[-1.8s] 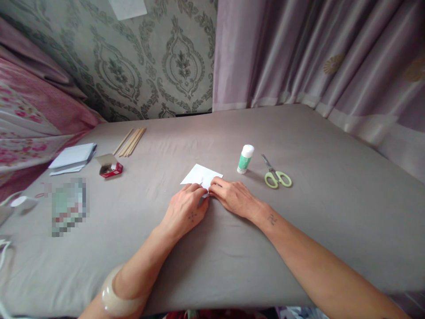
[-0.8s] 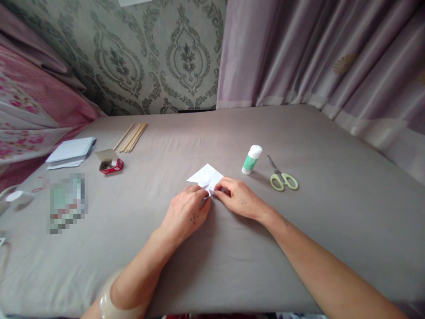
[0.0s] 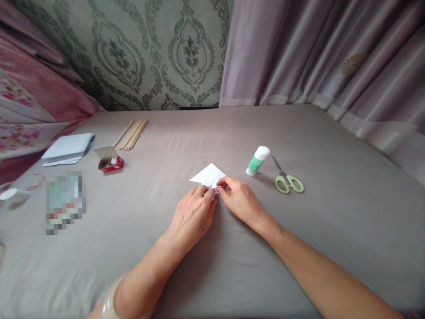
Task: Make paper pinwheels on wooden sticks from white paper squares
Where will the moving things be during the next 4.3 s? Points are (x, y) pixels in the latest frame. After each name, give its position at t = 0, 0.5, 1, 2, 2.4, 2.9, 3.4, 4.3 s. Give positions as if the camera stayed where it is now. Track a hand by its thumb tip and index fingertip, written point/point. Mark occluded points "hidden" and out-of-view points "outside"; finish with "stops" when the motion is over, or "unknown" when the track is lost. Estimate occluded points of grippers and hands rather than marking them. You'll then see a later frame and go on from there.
left hand: (214, 201)/(216, 194) (214, 200)/(216, 196) (213, 200)/(216, 195) (211, 202)/(216, 197) (211, 201)/(215, 202) (209, 199)/(212, 200) (202, 194)/(208, 194) (205, 194)/(209, 195)
right hand: (218, 188)/(216, 187) (219, 187)/(214, 187) (218, 188)/(214, 187) (219, 190)/(212, 189) (220, 190)/(211, 189) (227, 184)/(216, 179) (225, 184)/(220, 183) (215, 186)/(213, 185)

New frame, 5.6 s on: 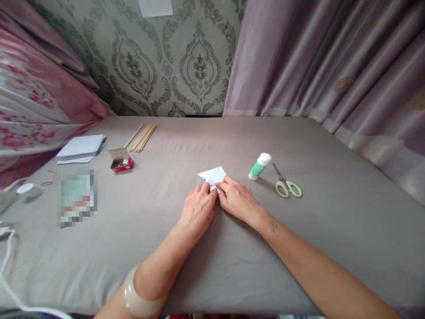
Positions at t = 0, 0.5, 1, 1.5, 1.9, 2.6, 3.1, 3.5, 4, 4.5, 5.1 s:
left hand: (211, 198)/(214, 196) (219, 202)/(221, 200) (224, 203)/(222, 199) (223, 202)/(221, 202) (223, 202)/(221, 202) (218, 199)/(219, 199) (215, 199)/(218, 201) (211, 198)/(217, 198) (205, 194)/(216, 193) (206, 195)/(217, 194) (210, 196)/(216, 201)
right hand: (220, 189)/(215, 188) (221, 188)/(218, 193) (223, 186)/(216, 188) (223, 183)/(215, 184) (239, 184)/(232, 182) (228, 193)/(224, 193) (230, 197)/(225, 193) (225, 200)/(221, 200) (223, 198)/(217, 195) (220, 195)/(217, 197) (222, 194)/(218, 196)

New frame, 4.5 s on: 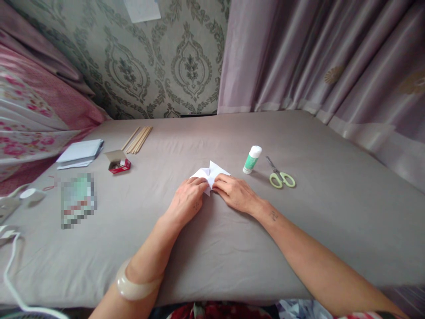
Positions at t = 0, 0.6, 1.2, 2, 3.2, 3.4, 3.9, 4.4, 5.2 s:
left hand: (201, 191)/(212, 189) (205, 191)/(211, 196) (205, 192)/(211, 196) (204, 194)/(213, 195) (203, 191)/(211, 191) (188, 178)/(196, 174) (186, 178)/(193, 174) (191, 181)/(198, 180) (194, 180)/(201, 179)
right hand: (214, 189)/(212, 192) (216, 188)/(213, 191) (217, 186)/(213, 185) (217, 185)/(212, 186) (215, 188)/(208, 188) (218, 186)/(210, 189) (215, 183)/(214, 192) (216, 183)/(212, 190) (221, 182)/(210, 183)

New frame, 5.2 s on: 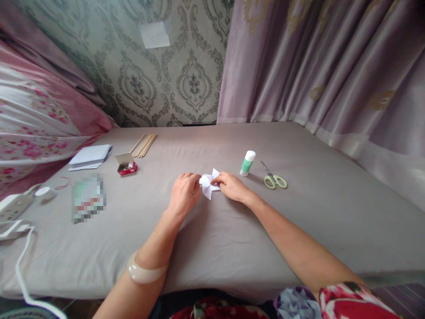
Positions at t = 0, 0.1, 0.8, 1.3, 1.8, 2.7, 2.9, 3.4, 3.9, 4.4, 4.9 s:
left hand: (197, 180)/(203, 180) (197, 180)/(203, 180) (202, 183)/(205, 184) (205, 194)/(203, 193) (194, 186)/(201, 186) (206, 192)/(208, 197) (207, 192)/(209, 198) (206, 194)/(209, 193) (210, 191)/(209, 195) (209, 190)/(208, 195) (207, 194)/(206, 199)
right hand: (220, 183)/(210, 185) (220, 183)/(210, 184) (226, 179)/(217, 179) (230, 182)/(227, 183) (221, 190)/(218, 192) (211, 197)/(210, 199) (211, 195)/(210, 198) (215, 190)/(214, 194) (215, 188)/(214, 192) (215, 190)/(213, 189) (215, 186)/(215, 186)

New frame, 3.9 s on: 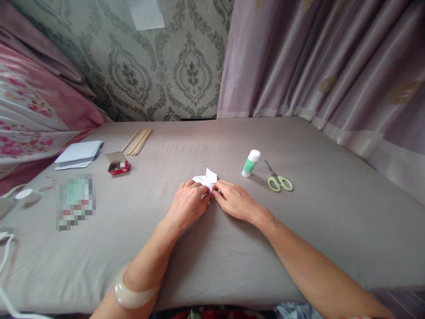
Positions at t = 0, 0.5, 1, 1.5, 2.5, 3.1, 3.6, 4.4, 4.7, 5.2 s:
white paper pinwheel: (209, 183) (207, 182) (201, 180) (196, 179) (195, 177) (194, 177) (195, 177) (188, 180) (185, 180) (174, 178)
left hand: (209, 194)/(208, 198) (207, 193)/(207, 198) (206, 197)/(204, 202) (205, 198)/(206, 201) (203, 198)/(208, 197) (203, 198)/(208, 198) (203, 199)/(208, 199) (204, 198)/(208, 199) (204, 199)/(209, 199) (186, 178)/(191, 180)
right hand: (214, 192)/(213, 196) (214, 193)/(213, 192) (215, 188)/(214, 188) (215, 185)/(213, 186) (213, 185)/(209, 187) (213, 185)/(207, 186) (213, 188)/(207, 189) (211, 188)/(205, 189) (212, 188)/(207, 188) (208, 185)/(213, 191)

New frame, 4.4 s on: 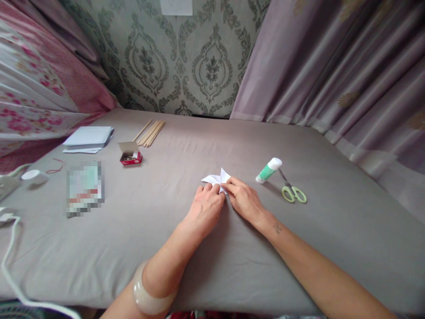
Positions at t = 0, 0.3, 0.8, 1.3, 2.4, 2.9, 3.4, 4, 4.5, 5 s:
green and white glue stick: (268, 171) (268, 171) (268, 171) (268, 171) (268, 171) (268, 171) (266, 170) (230, 171) (161, 150) (150, 148)
left hand: (219, 200)/(221, 201) (219, 201)/(222, 201) (204, 178)/(207, 179) (205, 175)/(207, 178) (204, 174)/(205, 176) (202, 172)/(202, 170) (184, 167)/(183, 169) (241, 182)/(235, 177) (171, 156)/(168, 154) (158, 153)/(154, 152)
right hand: (225, 190)/(219, 190) (227, 190)/(220, 189) (223, 187)/(227, 193) (225, 186)/(224, 190) (228, 185)/(223, 185) (270, 183)/(277, 182) (257, 176)/(263, 169) (231, 183)/(228, 176) (239, 180)/(245, 170) (254, 173)/(258, 166)

